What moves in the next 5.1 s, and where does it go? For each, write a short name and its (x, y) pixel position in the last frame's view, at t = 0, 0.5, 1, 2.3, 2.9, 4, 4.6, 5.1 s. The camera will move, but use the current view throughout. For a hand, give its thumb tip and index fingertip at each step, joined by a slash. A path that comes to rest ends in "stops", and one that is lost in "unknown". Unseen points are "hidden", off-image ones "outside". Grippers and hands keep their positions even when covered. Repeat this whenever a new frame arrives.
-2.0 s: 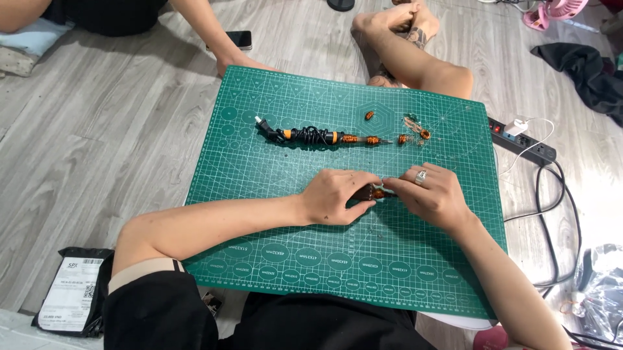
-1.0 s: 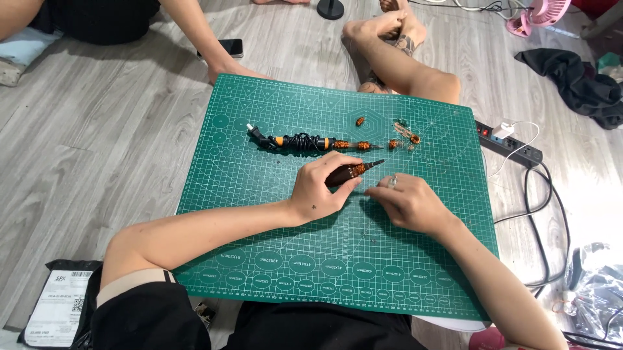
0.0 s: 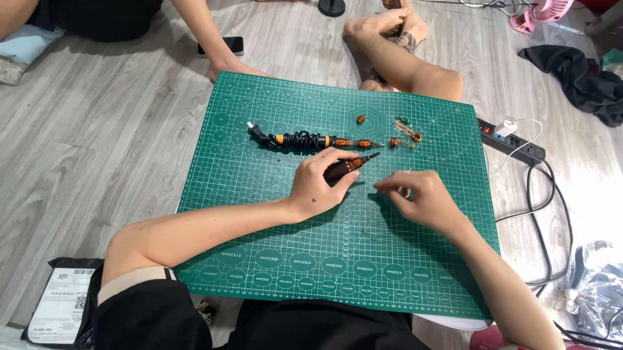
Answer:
dark motor armature with metal shaft: (343, 168) (345, 172) (349, 185) (353, 194) (349, 182) (351, 190) (353, 193) (354, 200)
copper wire coil: (357, 162) (360, 166) (363, 182) (367, 195) (362, 180) (362, 186) (364, 190) (366, 194)
left hand: (355, 169)/(360, 156) (360, 174)/(362, 160) (362, 186)/(364, 176) (365, 199)/(368, 190) (365, 184)/(363, 173) (365, 191)/(365, 178) (364, 193)/(366, 182) (363, 201)/(363, 192)
right hand: (391, 189)/(378, 189) (385, 197)/(373, 203) (377, 185)/(373, 187) (376, 190)/(376, 190) (372, 184)/(374, 188) (372, 189)/(371, 188) (370, 194)/(372, 202) (369, 203)/(374, 211)

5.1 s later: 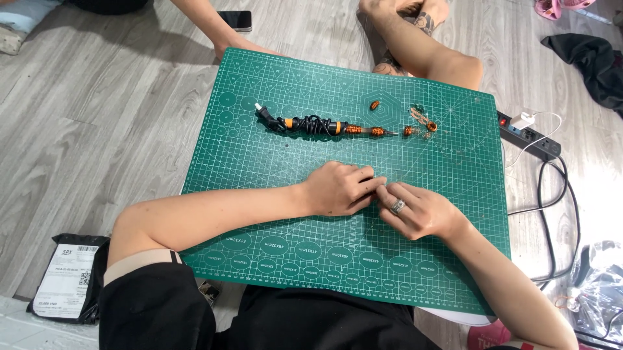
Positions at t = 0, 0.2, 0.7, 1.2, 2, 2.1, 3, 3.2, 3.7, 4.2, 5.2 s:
dark motor armature with metal shaft: (366, 191) (367, 192) (370, 193) (371, 199) (364, 173) (364, 174) (368, 178) (370, 180) (371, 189) (371, 185) (369, 179)
copper wire coil: (378, 186) (378, 187) (379, 191) (377, 183) (374, 171) (375, 171) (376, 174) (378, 177) (379, 179) (381, 181) (382, 174)
left hand: (375, 193)/(375, 183) (373, 193)/(375, 183) (377, 193)/(378, 179) (377, 201)/(382, 198) (379, 175)/(379, 163) (379, 176)/(379, 165) (380, 179)/(379, 168) (379, 183)/(377, 171) (373, 189)/(379, 177) (377, 187)/(378, 169) (372, 178)/(382, 163)
right hand: (383, 195)/(386, 203) (382, 191)/(387, 202) (389, 190)/(391, 188) (393, 199)/(389, 201) (384, 181)/(383, 166) (384, 179)/(384, 165) (388, 176)/(387, 173) (390, 180)/(388, 175) (393, 184)/(397, 187) (389, 184)/(396, 175) (384, 174)/(391, 182)

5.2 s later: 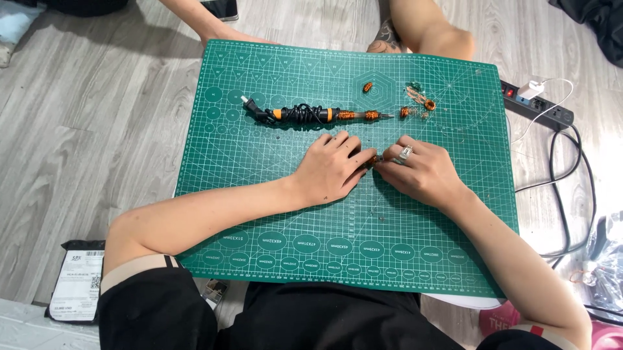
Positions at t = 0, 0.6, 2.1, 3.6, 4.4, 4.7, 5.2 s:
dark motor armature with metal shaft: (362, 166) (357, 149) (351, 142) (360, 156) (359, 156) (359, 155) (363, 158)
copper wire coil: (375, 160) (367, 145) (362, 136) (372, 153) (368, 154) (371, 153) (373, 159)
left hand: (365, 166)/(375, 149) (364, 153)/(371, 137) (358, 144)/(367, 128) (370, 158)/(377, 148) (367, 158)/(372, 147) (369, 159)/(373, 149) (369, 165)/(375, 138)
right hand: (376, 160)/(385, 168) (391, 146)/(392, 149) (391, 151)/(389, 149) (373, 173)/(399, 190) (386, 182)/(385, 192) (383, 187)/(387, 196) (384, 164)/(373, 154)

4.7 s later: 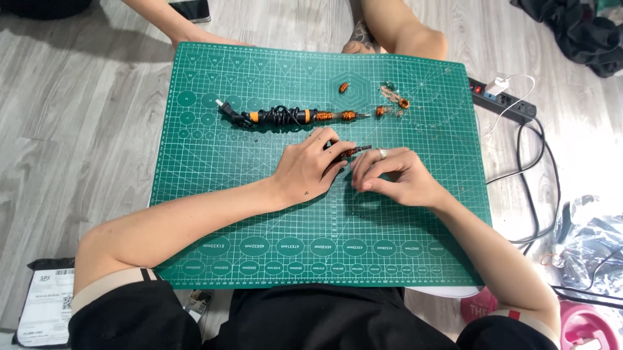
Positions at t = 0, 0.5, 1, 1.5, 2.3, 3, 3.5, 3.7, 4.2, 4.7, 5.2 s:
dark motor armature with metal shaft: (337, 155) (341, 157) (342, 157) (346, 169) (340, 160) (340, 165) (342, 166) (343, 169) (333, 179) stops
copper wire coil: (349, 152) (351, 158) (350, 157) (355, 169) (378, 150) (383, 145) (388, 142) (392, 147) (355, 160) (344, 157) (334, 154)
left hand: (347, 158)/(351, 148) (347, 164)/(352, 138) (349, 162)/(349, 149) (353, 164)/(358, 155) (352, 165)/(346, 149) (349, 167)/(345, 153) (351, 170)/(351, 158) (352, 177)/(355, 169) (355, 175)/(359, 155) (349, 167)/(351, 168) (340, 156)/(349, 147)
right hand: (361, 185)/(365, 194) (362, 162)/(350, 153) (361, 162)/(355, 143) (356, 168)/(361, 165) (381, 151)/(380, 145) (393, 143)/(377, 134) (409, 123)/(391, 114) (411, 124)/(395, 114) (382, 147)/(374, 142) (386, 148)/(380, 141) (408, 129)/(403, 121)

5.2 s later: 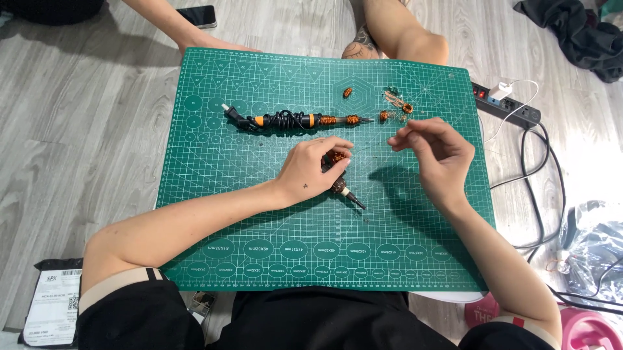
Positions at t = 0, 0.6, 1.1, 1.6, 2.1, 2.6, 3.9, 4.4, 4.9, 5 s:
copper wire coil: (338, 157) (337, 158) (339, 157) (337, 156) (335, 157) (334, 157) (326, 158) (323, 150) (319, 134) (319, 136)
left hand: (343, 158)/(352, 149) (346, 159)/(349, 160) (347, 162)/(349, 158) (343, 162)/(350, 155) (342, 164)/(346, 161) (340, 165)/(345, 159) (332, 166)/(341, 158) (342, 164)/(338, 153) (330, 142)/(333, 138) (331, 145)/(335, 140)
right hand: (411, 131)/(407, 124) (436, 118)/(437, 108) (462, 110)/(471, 103) (472, 113)/(479, 105) (470, 115)/(479, 106) (481, 114)/(488, 107) (512, 119)/(504, 120) (518, 117)/(520, 119) (524, 123)/(533, 118) (519, 121)/(524, 118)

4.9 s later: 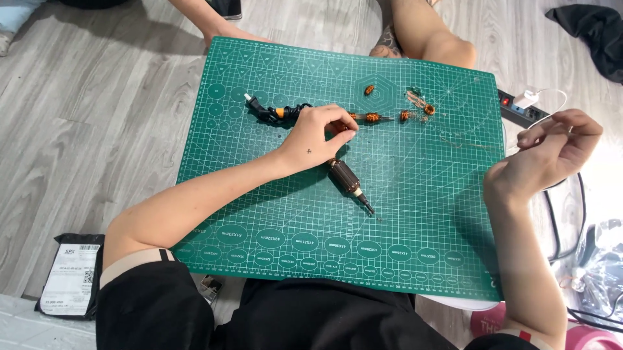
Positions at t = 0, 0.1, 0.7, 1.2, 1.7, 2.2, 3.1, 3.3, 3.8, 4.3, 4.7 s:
dark motor armature with metal shaft: (345, 176) (345, 176) (345, 176) (344, 175) (340, 169) (334, 128) (356, 157) (357, 158) (353, 153) stops
copper wire coil: (340, 126) (340, 128) (372, 145) stops
left hand: (350, 136)/(354, 131) (351, 139)/(356, 134) (348, 136)/(349, 124) (353, 171)/(342, 136) (342, 178)/(345, 125) (337, 119)/(347, 131) (383, 186)/(372, 161) (389, 189)/(374, 162) (383, 178)/(370, 156) (380, 169)/(363, 153) (376, 167)/(364, 153)
right hand: (556, 126)/(568, 121) (552, 123)/(558, 120) (505, 116)/(502, 105) (489, 119)/(488, 98) (513, 116)/(516, 98) (551, 123)/(561, 116) (392, 156)/(398, 136) (384, 157)/(385, 145) (381, 156)/(382, 147) (387, 166)/(391, 155) (388, 173)/(389, 157)

